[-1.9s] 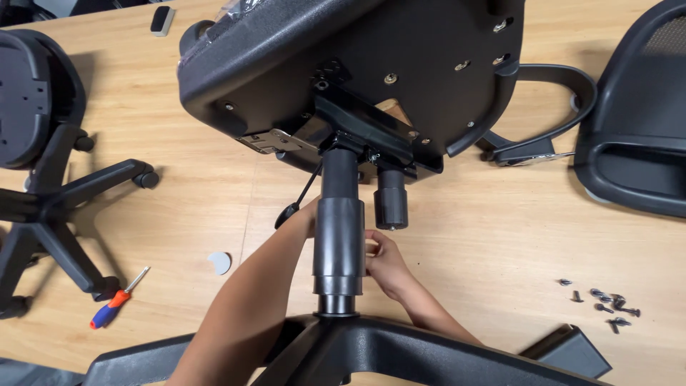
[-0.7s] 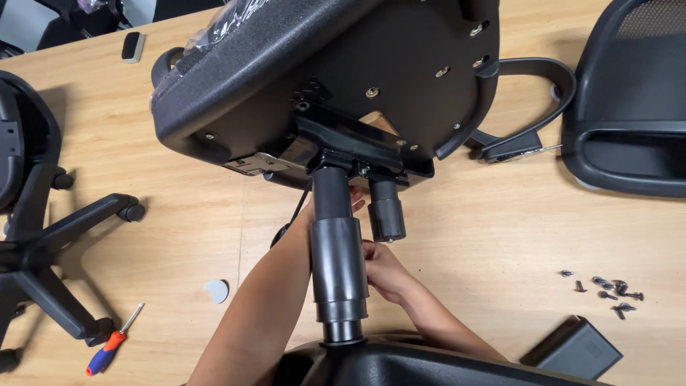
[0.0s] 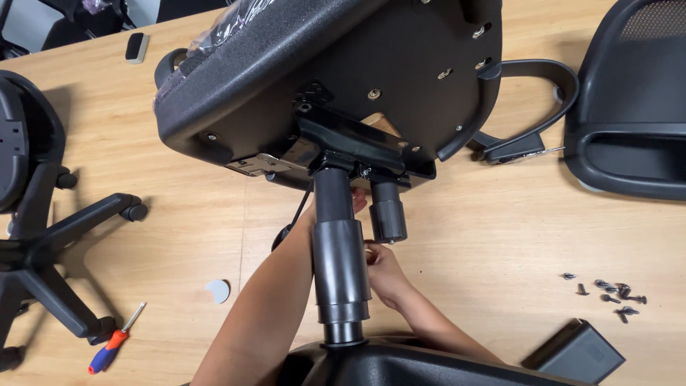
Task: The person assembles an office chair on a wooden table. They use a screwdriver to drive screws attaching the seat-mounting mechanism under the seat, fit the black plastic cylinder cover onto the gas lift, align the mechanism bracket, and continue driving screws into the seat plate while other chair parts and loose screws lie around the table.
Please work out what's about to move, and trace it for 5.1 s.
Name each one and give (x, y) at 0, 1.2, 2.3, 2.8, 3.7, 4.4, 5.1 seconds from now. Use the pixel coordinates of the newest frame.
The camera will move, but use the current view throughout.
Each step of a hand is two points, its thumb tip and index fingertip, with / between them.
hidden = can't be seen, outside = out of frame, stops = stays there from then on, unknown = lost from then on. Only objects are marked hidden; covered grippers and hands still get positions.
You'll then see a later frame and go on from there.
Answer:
blue and white screwdriver: hidden (367, 258) hidden hidden (352, 266) (316, 254) (254, 235)
chair base with gas lift and mounting mechanism: (341, 261) (341, 261) (341, 261) (341, 261) (341, 261) (341, 261) (311, 262)
short black screw: hidden hidden (354, 241) (354, 241) (527, 236) (568, 265) (568, 265)
left hand: (354, 195)/(357, 194) (347, 181)/(349, 202) (369, 200)/(365, 208) (370, 204)/(364, 215) (360, 219)/(358, 215) (347, 244)/(350, 259) (278, 164)/(288, 181)
right hand: (351, 269)/(357, 243) (350, 268)/(350, 248) (485, 161)/(481, 131) (420, 233)/(416, 227) (522, 244)/(519, 238) (444, 230)/(444, 222) (306, 226)/(309, 201)

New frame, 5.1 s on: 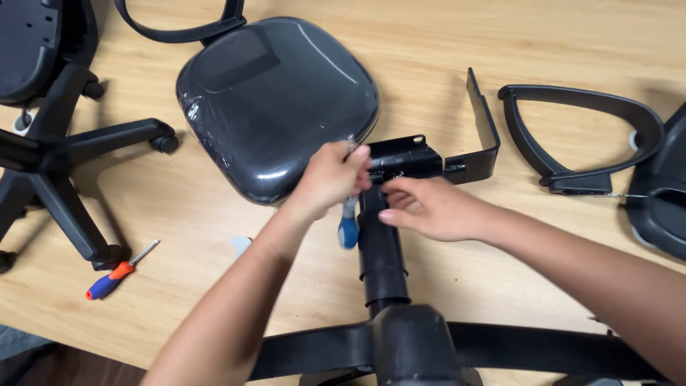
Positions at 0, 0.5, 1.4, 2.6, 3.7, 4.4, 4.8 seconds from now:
blue and white screwdriver: (348, 218) (424, 195) (482, 272) (473, 258) stops
chair base with gas lift and mounting mechanism: (382, 255) (380, 236) (380, 265) (379, 262) (366, 272) stops
left hand: (365, 146)/(368, 165) (388, 124)/(400, 134) (391, 187)/(389, 184) (382, 182)/(389, 175) (388, 181)/(385, 180) (388, 183)/(387, 183) (391, 183)/(391, 183)
right hand: (383, 217)/(385, 191) (426, 210)/(417, 187) (475, 290)/(488, 280) (418, 177)/(420, 171) (389, 207)/(385, 205) (393, 201)/(383, 204) (396, 198)/(382, 196)

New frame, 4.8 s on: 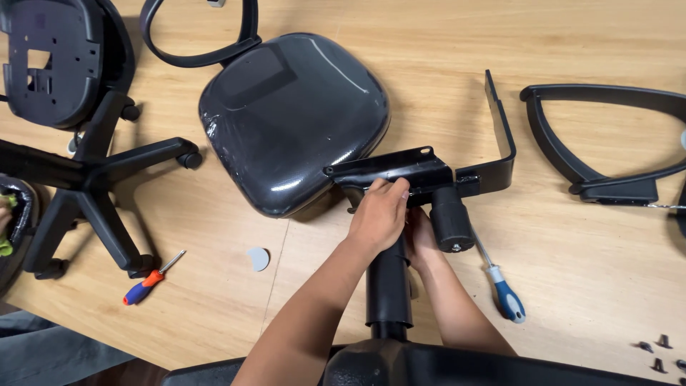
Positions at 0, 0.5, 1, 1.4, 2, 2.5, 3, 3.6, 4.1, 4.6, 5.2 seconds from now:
chair base with gas lift and mounting mechanism: (388, 285) (387, 281) (384, 276) (374, 282) (382, 280) (385, 281) (386, 290) (391, 284) (393, 287) (387, 285) (383, 286)
black cylindrical tension knob: (452, 224) (452, 224) (452, 224) (452, 224) (452, 224) (452, 224) (452, 224) (452, 224) (467, 239) (460, 239) (458, 241)
long silver pin: hidden hidden hidden hidden hidden (541, 249) (533, 222) (635, 292) (668, 311) stops
left hand: (405, 193)/(405, 193) (406, 170)/(406, 168) (410, 145)/(409, 150) (412, 150)/(410, 158) (408, 154)/(405, 159) (447, 193)/(447, 191) (472, 214)/(475, 189) (415, 188)/(428, 161) (417, 191)/(424, 187) (408, 186)/(411, 182) (436, 206)/(433, 204)
right hand: (413, 205)/(399, 203) (416, 206)/(411, 217) (412, 208)/(398, 210) (408, 221)/(400, 224) (511, 276)/(508, 267) (552, 260)/(559, 249) (518, 234)/(517, 233) (633, 301)/(641, 306) (476, 229)/(444, 231) (464, 220)/(433, 221) (440, 224)/(437, 232)

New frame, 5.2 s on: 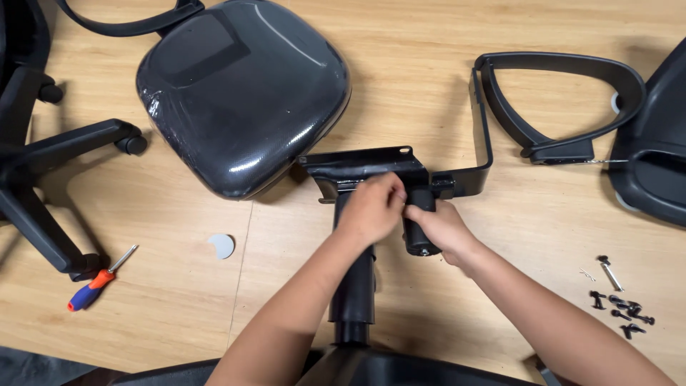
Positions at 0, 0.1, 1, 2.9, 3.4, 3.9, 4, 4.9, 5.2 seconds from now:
blue and white screwdriver: hidden hidden (457, 249) (424, 337) (425, 339) (432, 341) (434, 334) (434, 332) (417, 337)
left hand: (400, 192)/(397, 190) (411, 197)/(403, 201) (411, 201)/(401, 207) (425, 272)/(425, 278) (434, 276)/(426, 281) (436, 282)/(430, 283) (436, 287)/(425, 288) (433, 282)/(429, 286) (426, 273)/(429, 279)
right hand: (406, 208)/(404, 216) (412, 205)/(403, 211) (452, 257)/(461, 239) unknown

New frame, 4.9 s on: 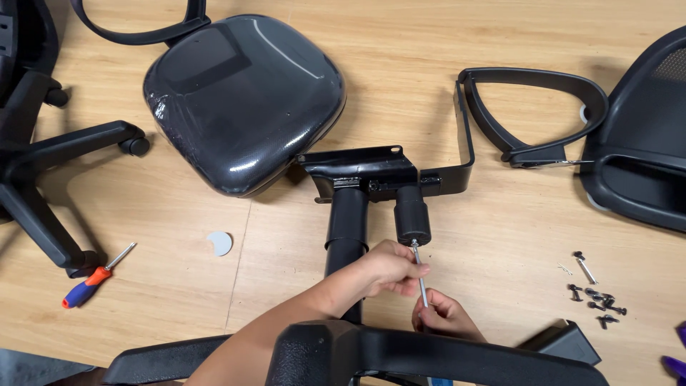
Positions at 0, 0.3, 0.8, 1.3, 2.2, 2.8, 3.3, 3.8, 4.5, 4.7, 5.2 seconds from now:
blue and white screwdriver: (428, 314) (412, 317) (422, 319) (410, 325) (402, 256) (380, 253) (380, 253) (379, 252) (390, 261) (384, 255) (358, 238)
chair base with gas lift and mounting mechanism: (346, 252) (346, 252) (346, 252) (346, 252) (354, 266) (351, 265) (352, 265) (353, 263) (371, 256) (376, 251) (361, 240)
small silver screw with washer: (414, 242) (414, 241) (412, 241) (412, 243) (417, 246) (417, 246) (416, 247) (416, 243) (480, 248) (501, 250) (558, 254)
left hand: (427, 268)/(423, 273) (419, 260)/(423, 267) (415, 256)/(415, 258) (408, 265)/(414, 272) (373, 198)/(374, 198) (365, 195)/(369, 194) (366, 195)/(369, 194) (364, 191)/(369, 192) (380, 191)/(383, 200) (373, 187)/(379, 192) (332, 176)/(338, 176)
right hand: (423, 308)/(415, 313) (417, 293)/(399, 290) (432, 250)/(414, 266) (421, 244)/(404, 249) (431, 246)/(412, 249) (426, 244)/(405, 248) (428, 247)/(425, 248) (412, 245)/(409, 248) (557, 270)/(561, 277) (546, 252)/(542, 254) (426, 189)/(395, 187)

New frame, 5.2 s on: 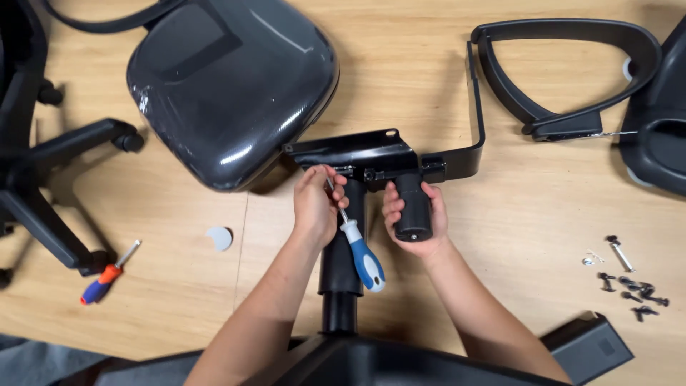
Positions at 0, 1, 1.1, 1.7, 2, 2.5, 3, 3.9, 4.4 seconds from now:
left hand: (324, 173)/(330, 174) (333, 171)/(342, 177) (333, 171)/(342, 177) (334, 169)/(344, 177) (336, 172)/(344, 178) (337, 171)/(346, 179) (334, 170)/(345, 178) (335, 175)/(346, 182) (333, 176)/(343, 183)
right hand: (428, 183)/(393, 182) (407, 175)/(396, 196) (399, 179)/(397, 201) (405, 184)/(398, 199) (424, 180)/(400, 190) (416, 184)/(393, 196) (419, 189)/(385, 196) (410, 193)/(397, 210) (405, 198)/(390, 206)

